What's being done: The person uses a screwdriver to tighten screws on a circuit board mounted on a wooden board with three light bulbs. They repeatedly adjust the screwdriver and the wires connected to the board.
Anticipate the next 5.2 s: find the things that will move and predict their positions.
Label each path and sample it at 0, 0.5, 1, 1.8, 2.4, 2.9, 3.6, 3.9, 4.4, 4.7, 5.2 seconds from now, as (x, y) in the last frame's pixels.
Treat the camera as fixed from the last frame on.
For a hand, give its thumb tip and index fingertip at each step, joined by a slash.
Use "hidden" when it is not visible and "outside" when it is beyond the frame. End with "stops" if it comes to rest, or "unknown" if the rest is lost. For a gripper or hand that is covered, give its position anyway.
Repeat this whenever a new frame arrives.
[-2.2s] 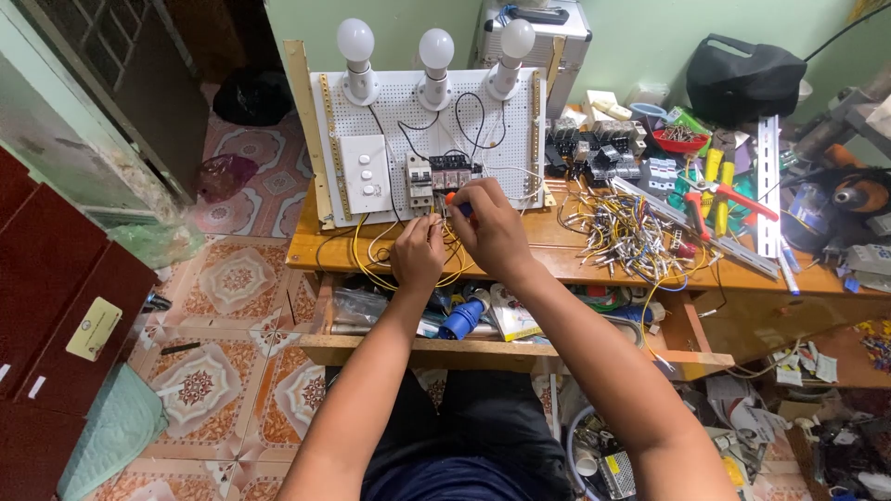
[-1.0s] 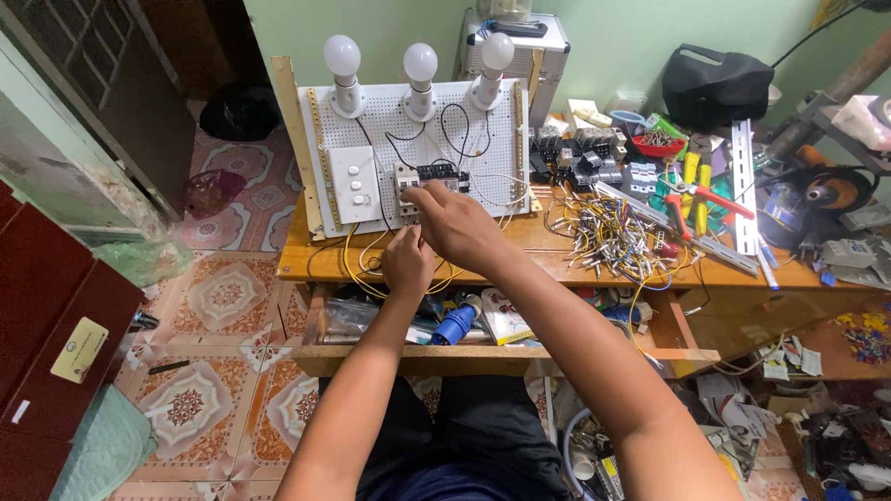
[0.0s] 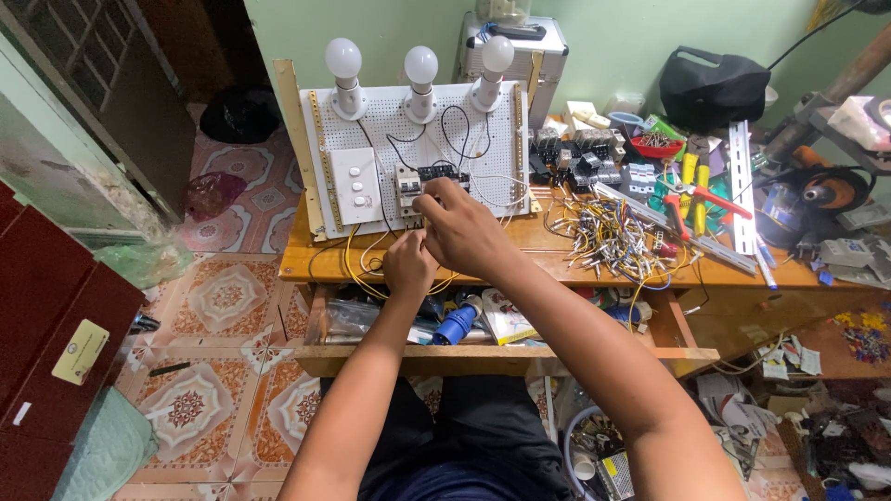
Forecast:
left hand: (421, 240)/(427, 242) (438, 257)/(439, 255) (438, 254)/(439, 251) (435, 251)/(435, 258) (436, 249)/(436, 257) (436, 252)/(437, 250) (438, 251)/(438, 252) stops

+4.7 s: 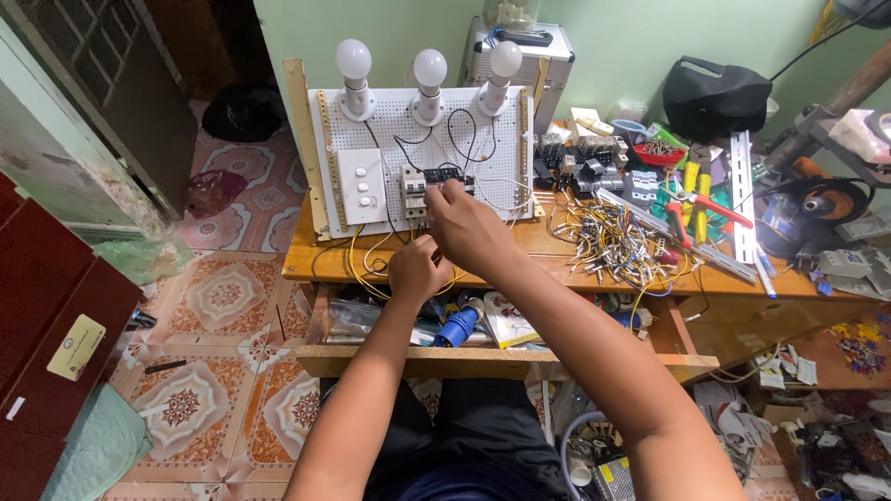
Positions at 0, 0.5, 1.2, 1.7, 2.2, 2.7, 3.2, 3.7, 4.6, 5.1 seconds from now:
orange and blue screwdriver: hidden hidden (545, 291) (549, 304) (551, 304) (552, 305) (551, 305) (559, 286) (506, 209) (496, 206)
left hand: (442, 254)/(443, 259) (440, 253)/(444, 260) (436, 233)/(440, 230) (594, 224)/(598, 206) (610, 232)/(607, 207) (465, 230)/(461, 219) (473, 227)/(465, 229) (468, 229)/(458, 236) stops
right hand: (436, 222)/(437, 209) (425, 218)/(436, 214) (557, 288)/(556, 293) (557, 294)/(558, 298) (563, 293)/(563, 296) (561, 294)/(565, 292) (564, 293)/(569, 286) (569, 285)/(575, 280) (508, 215)/(510, 211) (499, 215)/(496, 211)

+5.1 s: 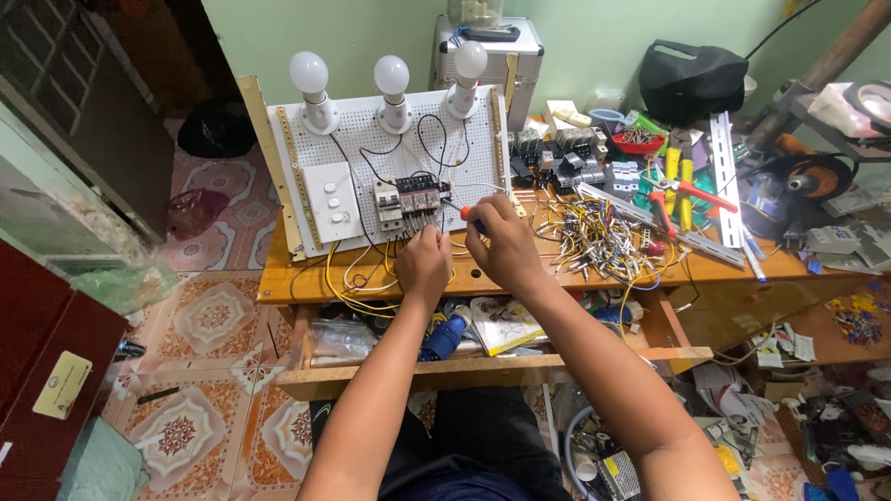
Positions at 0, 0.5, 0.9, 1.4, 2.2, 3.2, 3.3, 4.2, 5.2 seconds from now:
orange and blue screwdriver: (469, 214) (455, 213) (453, 203) (453, 203) (452, 205) (452, 203) (451, 203) (463, 210) (453, 226)
right hand: (473, 224)/(469, 220) (445, 215)/(457, 216) (451, 197)/(457, 193) (458, 212)/(440, 206) (459, 217)/(447, 195) (458, 205)/(445, 187) (453, 206)/(450, 186) (454, 209)/(461, 200) (449, 233)/(456, 227)

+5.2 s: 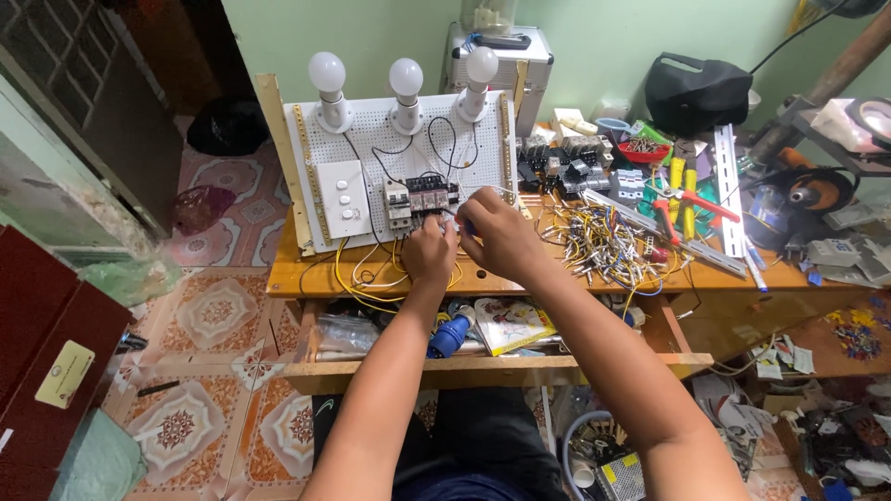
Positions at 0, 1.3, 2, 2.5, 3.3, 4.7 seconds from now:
left hand: (450, 227)/(442, 229) (439, 230)/(437, 238) (454, 246)/(448, 249) (449, 246)/(450, 246) (453, 247)/(449, 253) (433, 239)/(430, 238)
right hand: (457, 228)/(465, 222) (457, 233)/(446, 218) (454, 227)/(456, 216) (458, 231)/(453, 210) (443, 224)/(445, 195) (445, 220)/(451, 216)

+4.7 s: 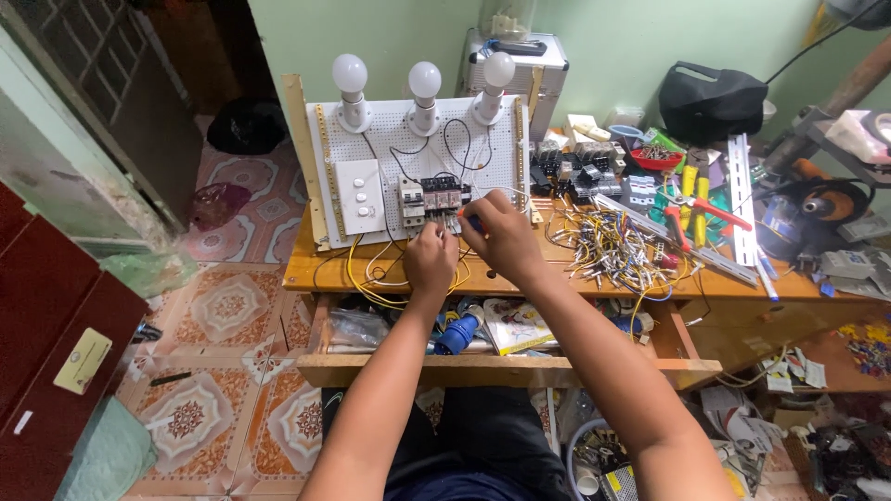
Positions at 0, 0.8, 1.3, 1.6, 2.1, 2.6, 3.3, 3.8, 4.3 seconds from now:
left hand: (447, 238)/(444, 237) (442, 235)/(440, 244) (445, 238)/(439, 243) (445, 238)/(438, 242) (447, 244)/(442, 249) (455, 248)/(449, 255) stops
right hand: (461, 219)/(467, 214) (453, 225)/(453, 218) (453, 213)/(470, 208) (453, 215)/(454, 203) (454, 209)/(451, 189) (457, 212)/(456, 189) (461, 220)/(447, 194) (457, 216)/(453, 197) (458, 222)/(454, 199)

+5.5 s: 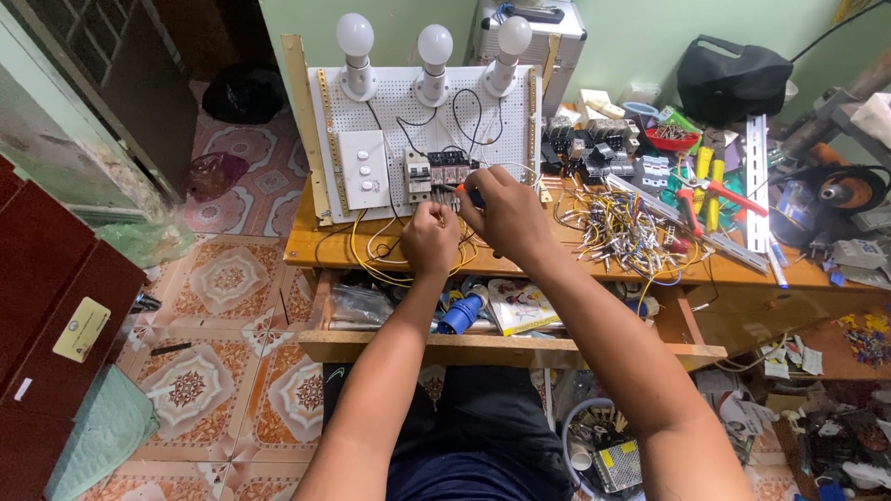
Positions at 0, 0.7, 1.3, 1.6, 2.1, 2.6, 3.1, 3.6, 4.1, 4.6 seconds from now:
left hand: (441, 211)/(440, 215) (443, 211)/(440, 211) (442, 211)/(440, 211) (443, 212)/(442, 216) (441, 213)/(441, 219) (463, 227)/(459, 226) (458, 231)/(457, 239) (465, 232)/(459, 234) stops
right hand: (460, 193)/(470, 188) (463, 196)/(468, 192) (457, 200)/(459, 192) (447, 191)/(466, 182) (438, 199)/(438, 188) (460, 206)/(442, 192) (455, 197)/(457, 185) (453, 195)/(449, 177) (447, 194)/(457, 182) (456, 210)/(451, 192)

